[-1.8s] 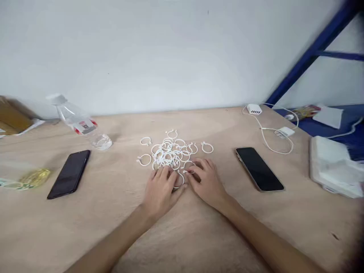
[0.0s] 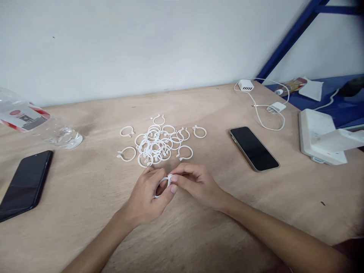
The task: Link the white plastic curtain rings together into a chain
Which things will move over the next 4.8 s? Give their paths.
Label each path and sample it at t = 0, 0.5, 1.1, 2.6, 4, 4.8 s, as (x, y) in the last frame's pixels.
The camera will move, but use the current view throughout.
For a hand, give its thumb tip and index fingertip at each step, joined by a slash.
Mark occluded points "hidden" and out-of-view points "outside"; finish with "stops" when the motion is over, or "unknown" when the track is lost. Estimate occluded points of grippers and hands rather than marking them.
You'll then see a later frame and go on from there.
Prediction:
white plastic curtain ring: (163, 187) (168, 184) (173, 187) (174, 194) stops
white plastic curtain ring: (185, 152) (185, 152) (181, 156) (165, 187) (165, 179) (165, 181)
left hand: (174, 183)/(162, 193) (171, 184)/(169, 191) (173, 188)/(175, 185) (171, 183)/(159, 193) (157, 189)/(165, 182) (164, 186)/(165, 193)
right hand: (172, 178)/(168, 180) (172, 171)/(176, 180) (182, 162)/(181, 165) (171, 177)/(179, 190) (163, 176)/(167, 175) (166, 171)/(167, 186)

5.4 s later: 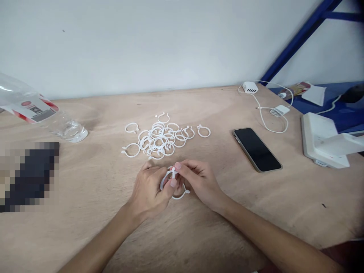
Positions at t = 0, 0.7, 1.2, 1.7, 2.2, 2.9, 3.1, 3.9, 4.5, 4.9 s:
white plastic curtain ring: (168, 179) (175, 175) (171, 171) (188, 182) stops
white plastic curtain ring: hidden hidden (168, 136) (168, 172) (173, 181) (159, 175) (162, 171) (174, 171) hidden hidden
white plastic curtain ring: hidden hidden hidden hidden hidden hidden hidden (170, 133) (174, 173) (171, 173)
left hand: (176, 177)/(168, 188) (178, 181)/(169, 182) (169, 171)/(164, 163) (178, 179)/(169, 169) (181, 183)/(170, 181) (169, 169)/(161, 183) (169, 169)/(159, 178) (172, 170)/(165, 181) (176, 175)/(167, 170) (179, 179)/(168, 179)
right hand: (175, 163)/(173, 176) (168, 149)/(168, 148) (163, 129)/(166, 131) (172, 166)/(172, 171) (170, 164)/(172, 169) (167, 167)/(172, 175) (171, 151)/(170, 159) (170, 137)/(168, 139) (171, 162)/(168, 166) (174, 151)/(171, 163)

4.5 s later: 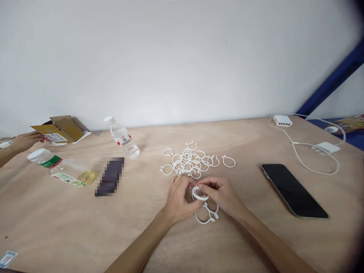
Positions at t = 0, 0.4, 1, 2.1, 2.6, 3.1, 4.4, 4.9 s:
white plastic curtain ring: (200, 193) (199, 190) (190, 189) (188, 199) stops
white plastic curtain ring: hidden hidden hidden (200, 175) (200, 178) (198, 178) (193, 189) (193, 194)
left hand: (201, 196)/(194, 190) (204, 199)/(195, 198) (195, 194)/(187, 200) (193, 183)/(193, 177) (185, 177)/(186, 180) (191, 182)/(191, 180) (192, 192)/(191, 201) (198, 195)/(192, 199)
right hand: (198, 184)/(196, 187) (201, 176)/(198, 185) (198, 185)/(201, 194) (204, 173)/(202, 178) (203, 179)/(204, 189) (204, 178)/(206, 188) (197, 183)/(194, 189) (196, 182)/(197, 190)

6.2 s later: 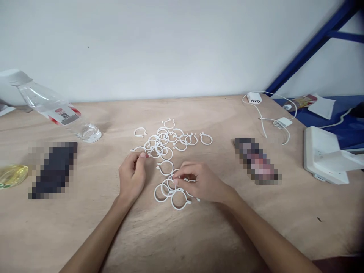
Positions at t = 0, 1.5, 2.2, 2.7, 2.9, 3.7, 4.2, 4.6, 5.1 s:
white plastic curtain ring: (152, 152) (154, 175) (165, 179) hidden hidden hidden hidden hidden hidden
white plastic curtain ring: hidden hidden (155, 153) (168, 154) (167, 158) (169, 161) (172, 157) (167, 167) (160, 174)
left hand: (143, 153)/(149, 158) (162, 167)/(153, 180) (177, 179)/(168, 171) (160, 162)/(160, 154) (159, 161)/(162, 154) (161, 165)/(166, 159) (155, 158)/(149, 148) (165, 175)/(171, 161) (163, 176)/(163, 180)
right hand: (174, 179)/(172, 183) (165, 168)/(161, 171) (159, 154)/(161, 156) (169, 150)/(175, 159) (169, 155)/(174, 166) (170, 159)/(175, 168) (174, 155)/(174, 161) (159, 169)/(166, 182) (167, 160)/(163, 165)

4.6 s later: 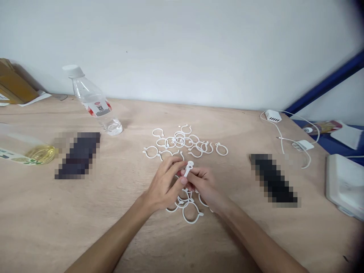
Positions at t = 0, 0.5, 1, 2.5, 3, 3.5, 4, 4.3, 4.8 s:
white plastic curtain ring: (188, 170) (181, 176) (185, 179) hidden hidden hidden hidden hidden hidden
white plastic curtain ring: (177, 158) (177, 158) (180, 157) (181, 174) (177, 184) hidden hidden hidden hidden
white plastic curtain ring: (166, 156) (166, 156) (166, 156) (166, 156) (169, 161) (186, 153) (182, 172) (182, 174) (181, 175)
left hand: (186, 178)/(191, 166) (186, 178)/(180, 182) (189, 182)/(187, 176) (184, 175)/(183, 176) (182, 175)/(179, 181) (172, 163)/(168, 156) (183, 174)/(187, 163) (184, 173)/(181, 164) (181, 175)/(176, 183)
right hand: (180, 171)/(184, 185) (190, 164)/(183, 168) (185, 154)/(184, 159) (182, 151)/(180, 158) (174, 156)/(173, 157) (178, 156)/(180, 161) (184, 160)/(184, 174) (187, 164)/(188, 178) (186, 165)/(191, 178)

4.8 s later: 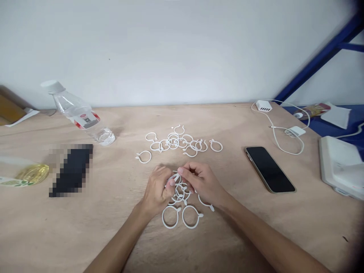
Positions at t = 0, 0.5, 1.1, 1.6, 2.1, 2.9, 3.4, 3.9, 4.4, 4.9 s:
white plastic curtain ring: (145, 157) (142, 156) (171, 172) (174, 177) (175, 176) (170, 174) (165, 168) (173, 175) hidden hidden
white plastic curtain ring: hidden hidden hidden hidden hidden hidden (156, 148) (161, 147) (162, 153) (168, 161)
white plastic curtain ring: (156, 146) (156, 146) (156, 146) (156, 146) (156, 146) (156, 146) (156, 146) (156, 146) (157, 157) (157, 158)
left hand: (174, 178)/(172, 187) (176, 176)/(175, 175) (161, 163)/(168, 175) (170, 168)/(173, 184) (173, 170)/(171, 182) (174, 170)/(168, 178) (167, 165)/(163, 175) (175, 176)/(172, 173) (163, 164)/(165, 155) (164, 164)/(173, 163)
right hand: (179, 167)/(186, 180) (137, 161)/(139, 154) (174, 170)/(176, 163) (183, 179)/(177, 179) (182, 172)/(177, 171) (174, 167)/(178, 175) (165, 162)/(175, 172) (165, 149)/(165, 148) (168, 154)/(167, 157) (175, 162)/(171, 164)

